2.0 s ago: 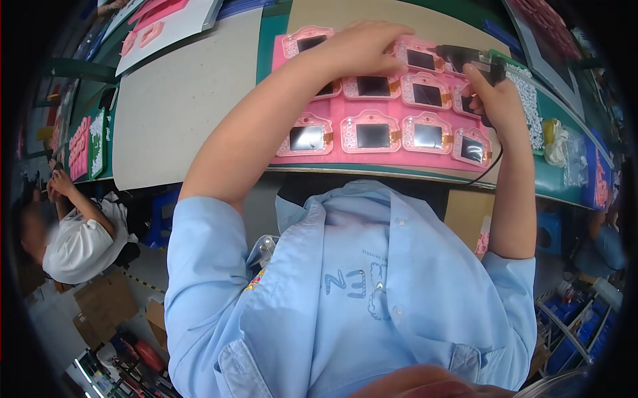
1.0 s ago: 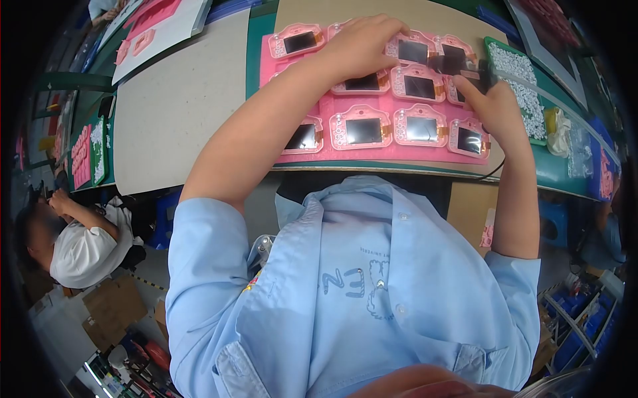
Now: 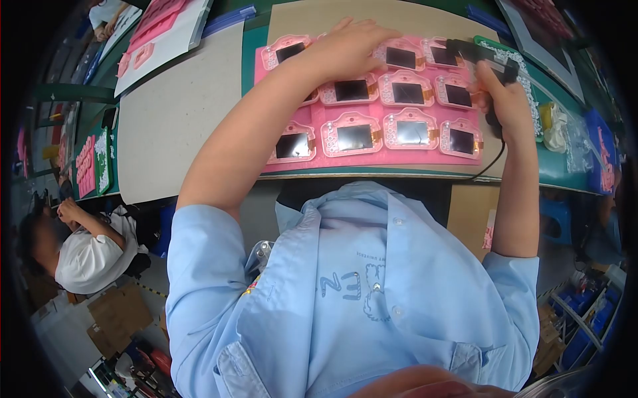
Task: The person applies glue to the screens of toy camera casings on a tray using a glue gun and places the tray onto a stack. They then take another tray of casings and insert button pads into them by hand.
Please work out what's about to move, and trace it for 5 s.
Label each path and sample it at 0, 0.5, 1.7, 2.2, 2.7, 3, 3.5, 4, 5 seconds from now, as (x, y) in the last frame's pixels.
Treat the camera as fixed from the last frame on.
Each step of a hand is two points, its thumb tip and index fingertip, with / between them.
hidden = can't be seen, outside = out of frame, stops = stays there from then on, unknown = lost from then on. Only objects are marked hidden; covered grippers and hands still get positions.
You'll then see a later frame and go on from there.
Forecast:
black hot glue gun: (492, 63) (495, 71) (495, 87) (513, 78) (571, 131) (562, 123) stops
pink tray of toy camera casings: (369, 102) (369, 102) (369, 102) (369, 102) (369, 102) (369, 102) (369, 102) (379, 94) (389, 92)
left hand: (383, 64)/(399, 35) (434, 67)/(443, 40) (434, 71)/(446, 46) (437, 65)/(446, 40) (395, 119)/(408, 88) (353, 130)/(364, 102) (264, 117)/(262, 103) (257, 106)/(250, 90) (260, 93)/(247, 71)
right hand: (477, 66)/(475, 89) (481, 74)/(485, 99) (480, 93)/(489, 107) (500, 77)/(494, 87) (579, 123)/(571, 122) (566, 111)/(559, 124) (529, 134)/(527, 138) (494, 123)/(486, 123) (503, 125)/(495, 115)

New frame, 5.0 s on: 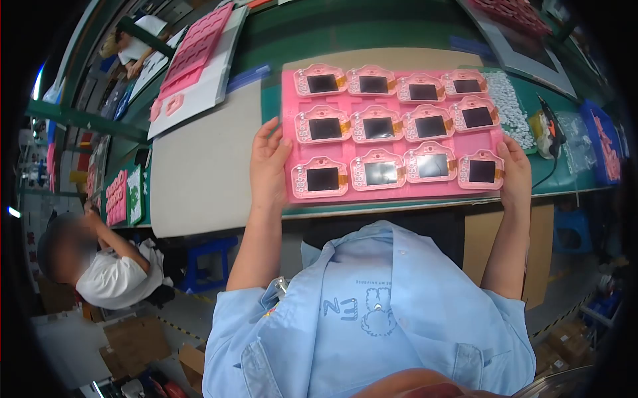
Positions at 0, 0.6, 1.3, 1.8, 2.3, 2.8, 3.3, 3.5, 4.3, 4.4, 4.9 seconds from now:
pink tray of toy camera casings: (399, 132) (523, 50) (527, 56) (533, 50) stops
left hand: (290, 139)/(278, 120) (451, 5)/outside (492, 36)/(490, 32) (504, 41)/(502, 36) (453, 85)/(455, 88) (409, 150)/(410, 133) (337, 109)/(338, 101) (338, 111)/(340, 102) stops
right hand: (499, 142)/(492, 135) (586, 88)/(579, 84) (577, 93)/(572, 90) (574, 87)/(572, 84) (580, 101)/(580, 92) (416, 144)/(411, 128) (332, 96)/(331, 92) (337, 97)/(335, 94) (340, 107)/(335, 89) stops

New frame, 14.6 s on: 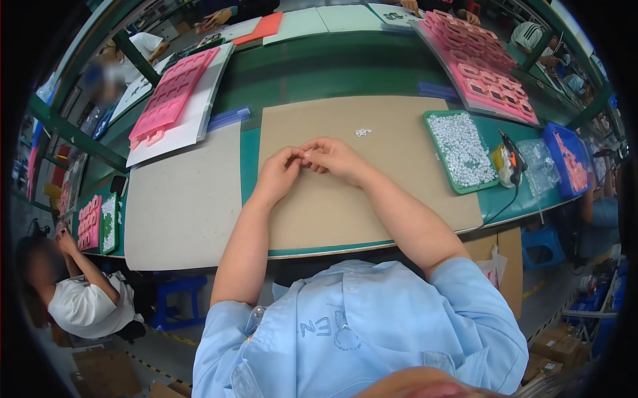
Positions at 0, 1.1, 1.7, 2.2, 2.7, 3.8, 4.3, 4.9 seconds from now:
left hand: (298, 161)/(304, 156) (284, 154)/(285, 140) (286, 156)/(290, 147) (286, 158)/(291, 154) (284, 162)/(286, 155) (193, 224)/(189, 218) (215, 266)/(202, 266) (214, 265)/(192, 260)
right hand: (305, 154)/(301, 152) (307, 149)/(296, 143) (305, 150)/(294, 146) (305, 152)/(295, 150) (302, 158)/(291, 154) (313, 145)/(312, 145) (299, 161)/(299, 164) (196, 214)/(201, 217)

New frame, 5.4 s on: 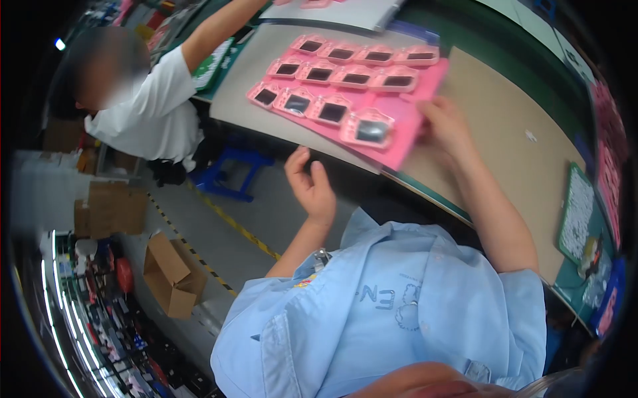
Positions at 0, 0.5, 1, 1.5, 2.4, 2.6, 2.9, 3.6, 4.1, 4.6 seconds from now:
pink tray of toy camera casings: (349, 92) (500, 170) (492, 168) stops
handful of white button pads: hidden hidden hidden hidden hidden hidden hidden (537, 179) (523, 177) (511, 163)
left hand: (316, 164)/(302, 150) (412, 126)/(412, 111) (444, 151)/(444, 129) (432, 139)/(435, 126) (443, 139)/(448, 133) (447, 140)/(452, 135) (481, 147)/(488, 141) (530, 147)/(547, 159) (518, 151)/(531, 156) (506, 142)/(520, 143)
right hand: (421, 103)/(417, 106) (558, 212)/(553, 208) (580, 214)/(586, 212) (577, 192)/(582, 196) (572, 192)/(577, 189) (576, 189)/(578, 196) (605, 192)/(597, 194) (571, 170)/(554, 163) (560, 177)/(560, 164) (520, 216)/(525, 204)

